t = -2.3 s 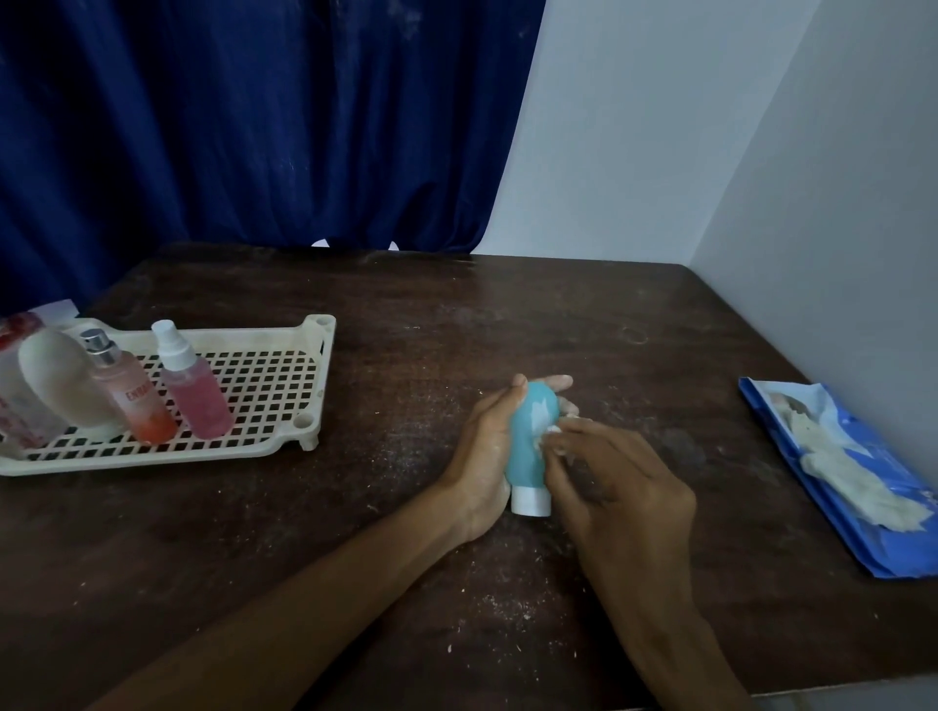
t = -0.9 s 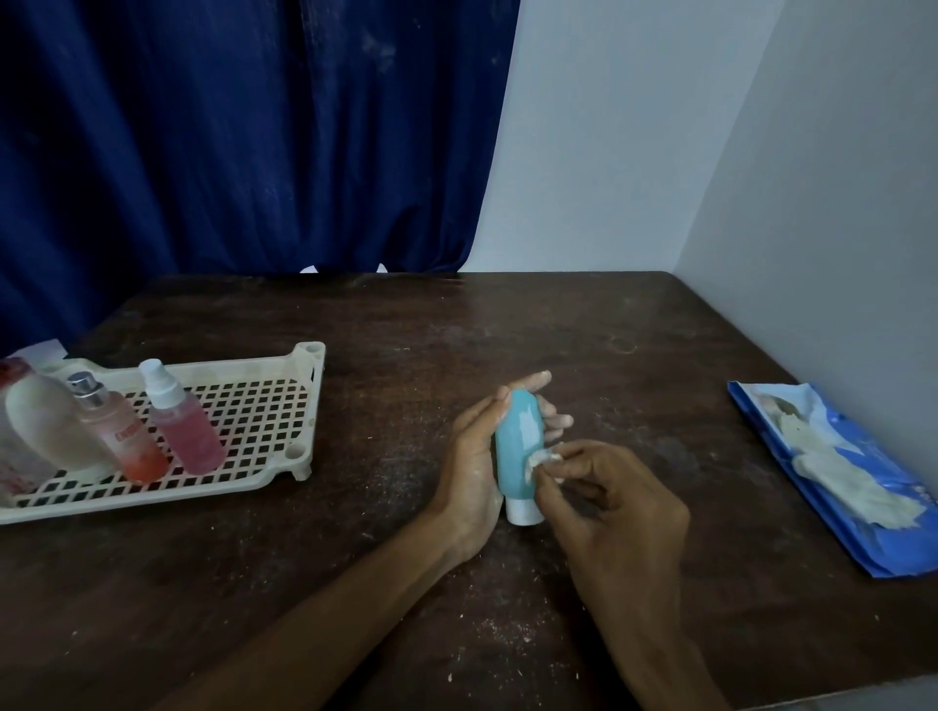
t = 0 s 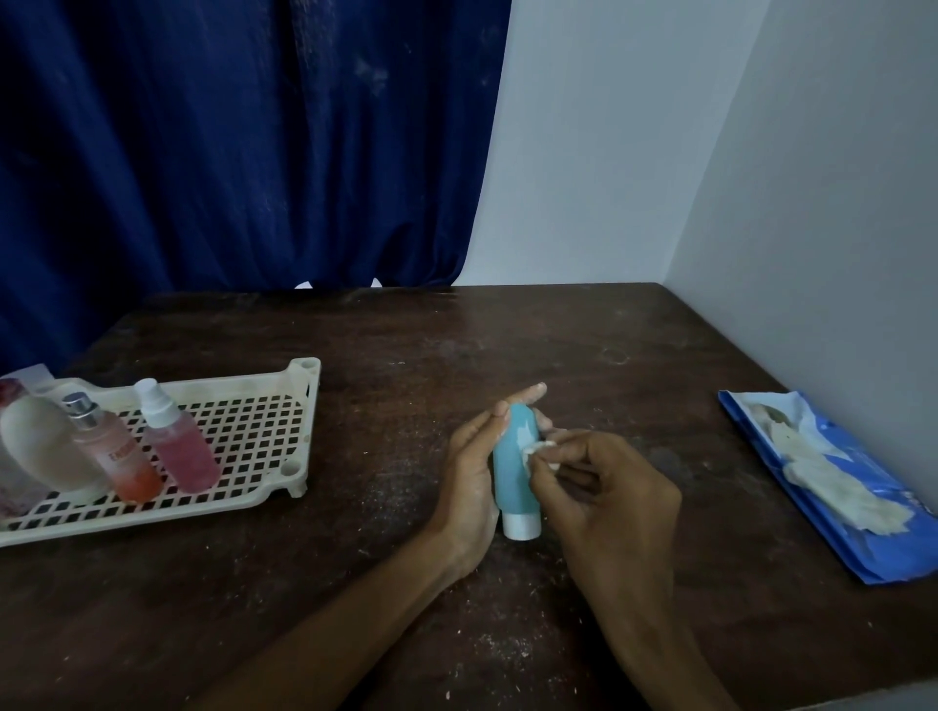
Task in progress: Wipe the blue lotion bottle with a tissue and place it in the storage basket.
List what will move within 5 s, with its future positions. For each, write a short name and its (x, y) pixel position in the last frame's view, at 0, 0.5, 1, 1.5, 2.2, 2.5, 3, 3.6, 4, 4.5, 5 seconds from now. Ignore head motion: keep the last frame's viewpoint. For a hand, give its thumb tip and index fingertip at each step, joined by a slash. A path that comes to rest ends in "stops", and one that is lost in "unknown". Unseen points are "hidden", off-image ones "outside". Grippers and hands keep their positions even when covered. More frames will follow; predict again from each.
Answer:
small crumpled white tissue: (539, 453) (515, 461) (532, 465) (543, 453) (527, 454) (518, 442) (536, 449) (529, 497) (529, 500) (541, 501) (533, 453)
left hand: (504, 405)/(542, 391) (505, 403)/(542, 389) (502, 399)/(538, 386) (509, 404)/(544, 391) (505, 402)/(540, 388) (504, 403)/(542, 391) (508, 404)/(545, 391) (491, 397)/(530, 395) (511, 399)/(525, 417) (500, 396)/(518, 411) (522, 412)/(534, 415)
right hand: (537, 463)/(546, 457) (517, 472)/(526, 467) (533, 477)/(542, 468) (544, 463)/(553, 455) (531, 470)/(537, 461) (522, 458)/(529, 446) (539, 463)/(547, 450) (533, 516)/(539, 502) (534, 512)/(541, 505) (544, 506)/(553, 496) (537, 457)/(546, 446)

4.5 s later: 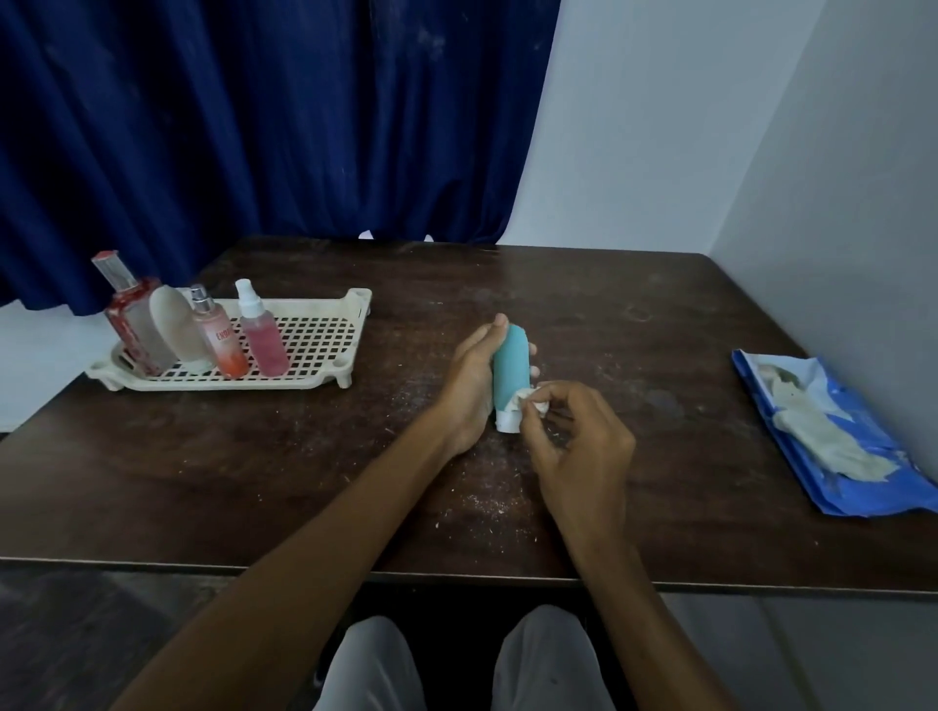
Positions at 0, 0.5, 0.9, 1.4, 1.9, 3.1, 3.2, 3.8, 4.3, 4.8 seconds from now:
blue lotion bottle with white cap: (511, 377) (507, 388) (504, 386) (503, 360) (492, 364) stops
small crumpled white tissue: (529, 400) (525, 359) (513, 333) (558, 334) (524, 370) (517, 384) (511, 396) (517, 388) (510, 397) (501, 403)
left hand: (509, 319)/(524, 335) (525, 332)/(537, 338) (493, 320)/(542, 333) (492, 302)/(543, 316) (477, 316)/(527, 314) (477, 319)/(523, 321) (474, 318)/(520, 318) (475, 316)/(519, 318) (472, 313)/(512, 324) (479, 312)/(510, 324)
right hand: (531, 405)/(538, 396) (529, 364)/(536, 354) (512, 337)/(520, 328) (559, 338)/(582, 314) (516, 378)/(532, 352) (517, 385)/(512, 375) (513, 397)/(507, 383) (513, 390)/(515, 376) (508, 398)/(506, 389) (498, 403)/(496, 389)

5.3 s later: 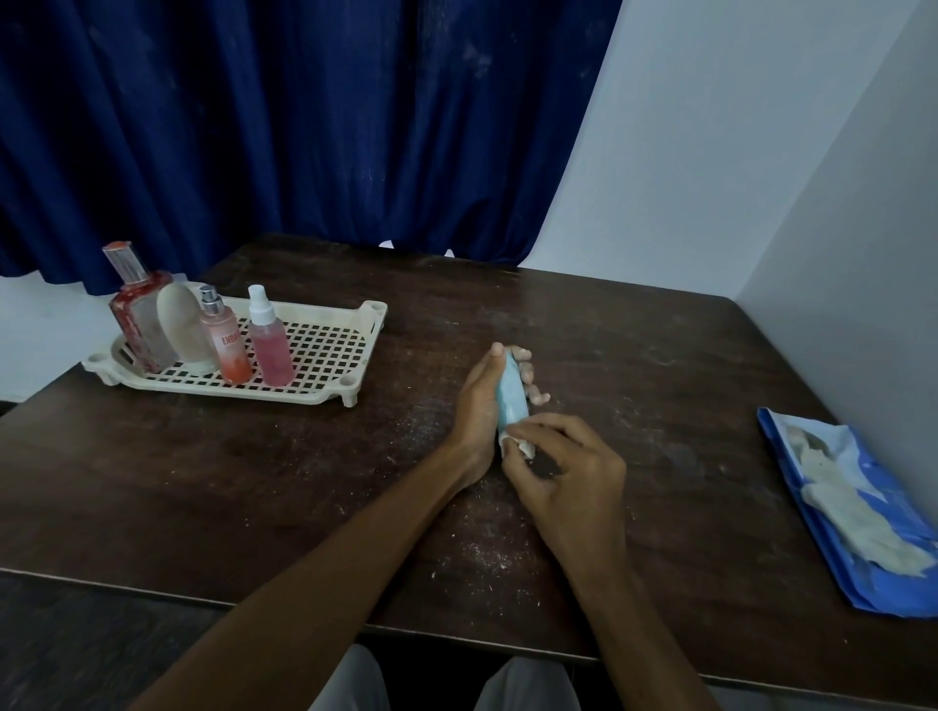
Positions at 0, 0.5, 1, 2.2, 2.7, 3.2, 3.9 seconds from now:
small crumpled white tissue: (517, 443) (521, 440) (527, 439) (539, 433) (528, 433) (514, 447) (511, 442)
right hand: (515, 443)/(516, 427) (517, 443)/(526, 421) (516, 442)/(540, 411) (532, 437)/(535, 415) (530, 437)/(524, 423) (520, 446)/(514, 430) (508, 441)/(503, 428)

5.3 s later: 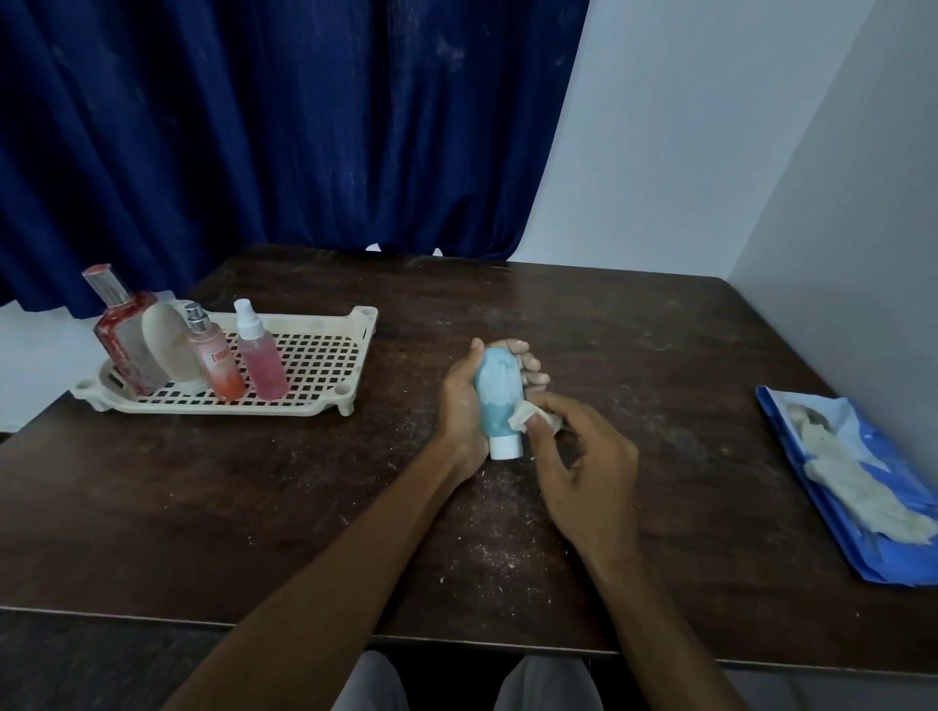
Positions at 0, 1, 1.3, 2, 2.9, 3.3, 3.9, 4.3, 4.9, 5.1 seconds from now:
small crumpled white tissue: (532, 416) (521, 415) (520, 419) (521, 404) (524, 410) (524, 408) (520, 397) (539, 399) (520, 401) (520, 401)
right hand: (536, 416)/(534, 394) (536, 433)/(526, 411) (522, 430)/(520, 417) (537, 417)/(527, 394) (539, 432)/(528, 430) (539, 426)/(528, 425) (532, 413)/(523, 400) (538, 396)/(541, 381) (526, 411)/(528, 393) (528, 410)/(529, 392)

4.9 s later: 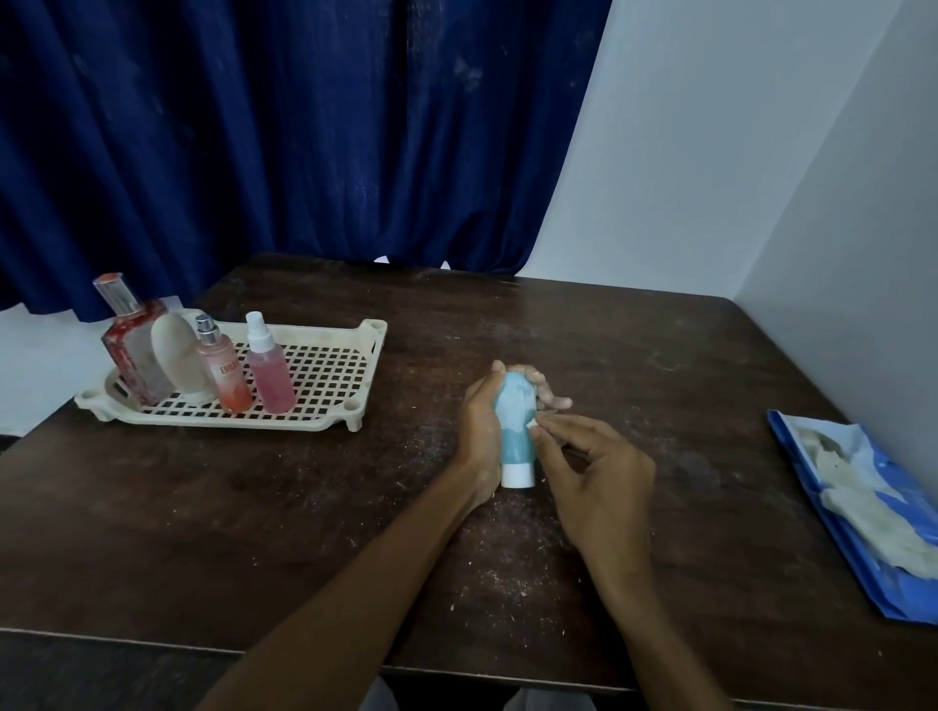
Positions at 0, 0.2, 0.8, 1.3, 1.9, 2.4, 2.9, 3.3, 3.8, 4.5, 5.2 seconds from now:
small crumpled white tissue: (533, 422) (532, 422) (533, 437) (522, 421) (525, 428) (533, 425) (528, 415) (559, 430) (543, 420) (543, 420) (551, 430)
right hand: (539, 432)/(542, 414) (541, 432)/(542, 413) (545, 448)/(542, 424) (531, 433)/(528, 411) (526, 438)/(524, 415) (534, 435)/(532, 413) (523, 425)/(520, 406) (554, 434)/(563, 412) (541, 427)/(544, 406) (545, 432)/(548, 411) (548, 439)/(552, 418)

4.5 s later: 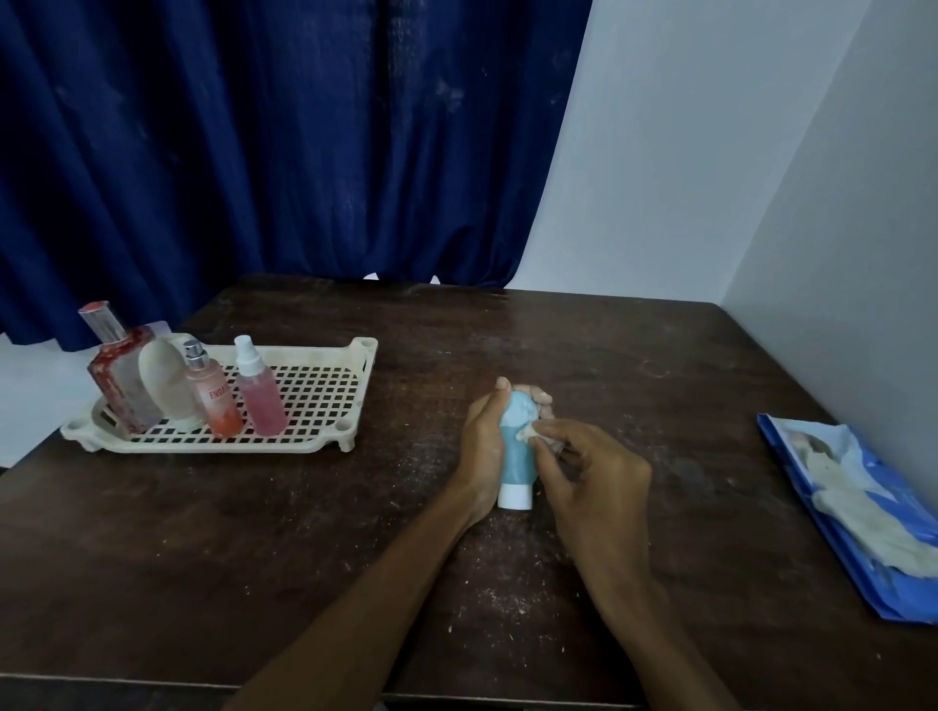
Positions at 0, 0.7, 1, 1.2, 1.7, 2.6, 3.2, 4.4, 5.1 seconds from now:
small crumpled white tissue: (535, 434) (543, 443) (538, 436) (558, 428) (550, 422) (545, 422) (554, 409) (545, 439) (530, 449)
left hand: (503, 379)/(543, 406) (503, 380)/(544, 407) (503, 381)/(550, 409) (506, 382)/(552, 410) (502, 382)/(544, 409) (503, 387)/(538, 410) (514, 389)/(525, 404) (494, 370)/(555, 417) (507, 398)/(561, 413)
right hand: (537, 445)/(539, 425) (541, 452)/(543, 431) (540, 444)/(542, 422) (555, 435)/(557, 413) (550, 429)/(548, 409) (546, 429)/(545, 409) (552, 415)/(551, 395) (542, 450)/(541, 426) (528, 460)/(527, 437)

